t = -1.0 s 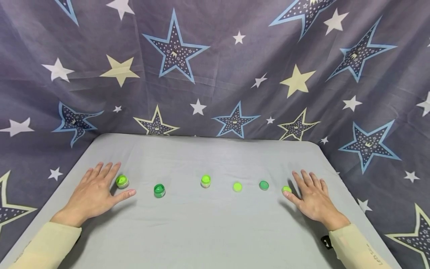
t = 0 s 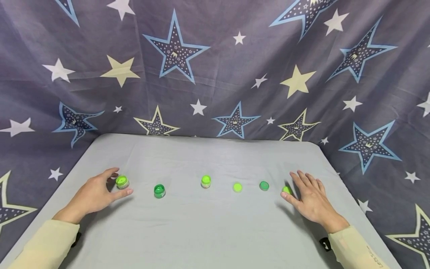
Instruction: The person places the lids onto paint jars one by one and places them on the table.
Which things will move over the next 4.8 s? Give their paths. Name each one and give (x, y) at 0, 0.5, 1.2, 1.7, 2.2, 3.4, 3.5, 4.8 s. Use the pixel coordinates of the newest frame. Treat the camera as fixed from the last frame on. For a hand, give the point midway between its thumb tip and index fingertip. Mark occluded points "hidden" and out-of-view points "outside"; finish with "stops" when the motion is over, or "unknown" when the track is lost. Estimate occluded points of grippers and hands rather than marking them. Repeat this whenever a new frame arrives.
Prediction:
small lime green paint jar: (122, 182) (122, 182) (123, 182) (126, 181) (133, 182) (151, 185) (153, 185) (172, 191)
left hand: (122, 178) (120, 182) (121, 184) (125, 182) (132, 182) (150, 186) (151, 186) (171, 192)
right hand: (281, 182) (280, 183) (280, 184) (281, 187) (280, 189) (279, 189) (279, 189) (272, 190)

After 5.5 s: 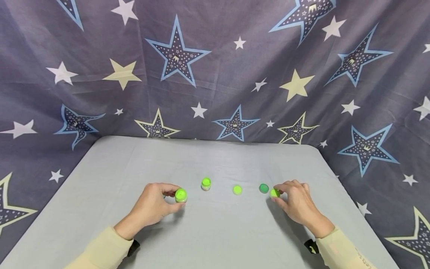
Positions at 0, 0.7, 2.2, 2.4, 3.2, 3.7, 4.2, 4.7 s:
small lime green paint jar: (181, 196) (190, 200) (205, 209) (206, 210) (209, 211) (213, 210) (218, 211) (222, 212)
lime green jar lid: (275, 194) (267, 196) (255, 198) (253, 198) (244, 199) (239, 199) (236, 201) (231, 206)
left hand: (180, 199) (188, 203) (203, 214) (204, 214) (207, 215) (211, 214) (216, 215) (219, 215)
right hand: (266, 193) (259, 195) (247, 198) (245, 199) (236, 199) (231, 199) (227, 201) (224, 206)

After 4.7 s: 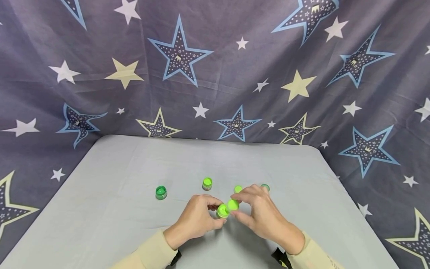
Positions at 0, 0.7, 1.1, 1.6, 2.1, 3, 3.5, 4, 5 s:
right hand: (225, 206) (219, 211) (219, 213) (217, 212) (219, 212) (219, 207) (219, 209) (221, 209) (218, 207)

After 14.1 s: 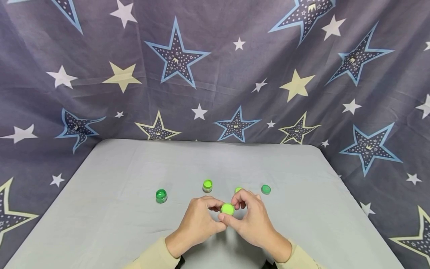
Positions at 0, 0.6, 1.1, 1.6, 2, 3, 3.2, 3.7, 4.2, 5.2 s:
small lime green paint jar: (226, 212) (226, 213) (226, 212) (226, 212) (226, 212) (213, 203) (206, 199) (183, 186) (158, 178) (128, 176)
lime green jar lid: (228, 209) (227, 210) (227, 209) (227, 209) (227, 209) (213, 198) (206, 194) (182, 182) (157, 174) (127, 172)
left hand: (221, 215) (223, 214) (222, 214) (222, 215) (221, 214) (211, 204) (204, 200) (181, 186) (156, 176) (126, 175)
right hand: (221, 211) (218, 210) (218, 210) (219, 210) (218, 210) (220, 204) (222, 204) (227, 206) (233, 205) (243, 202)

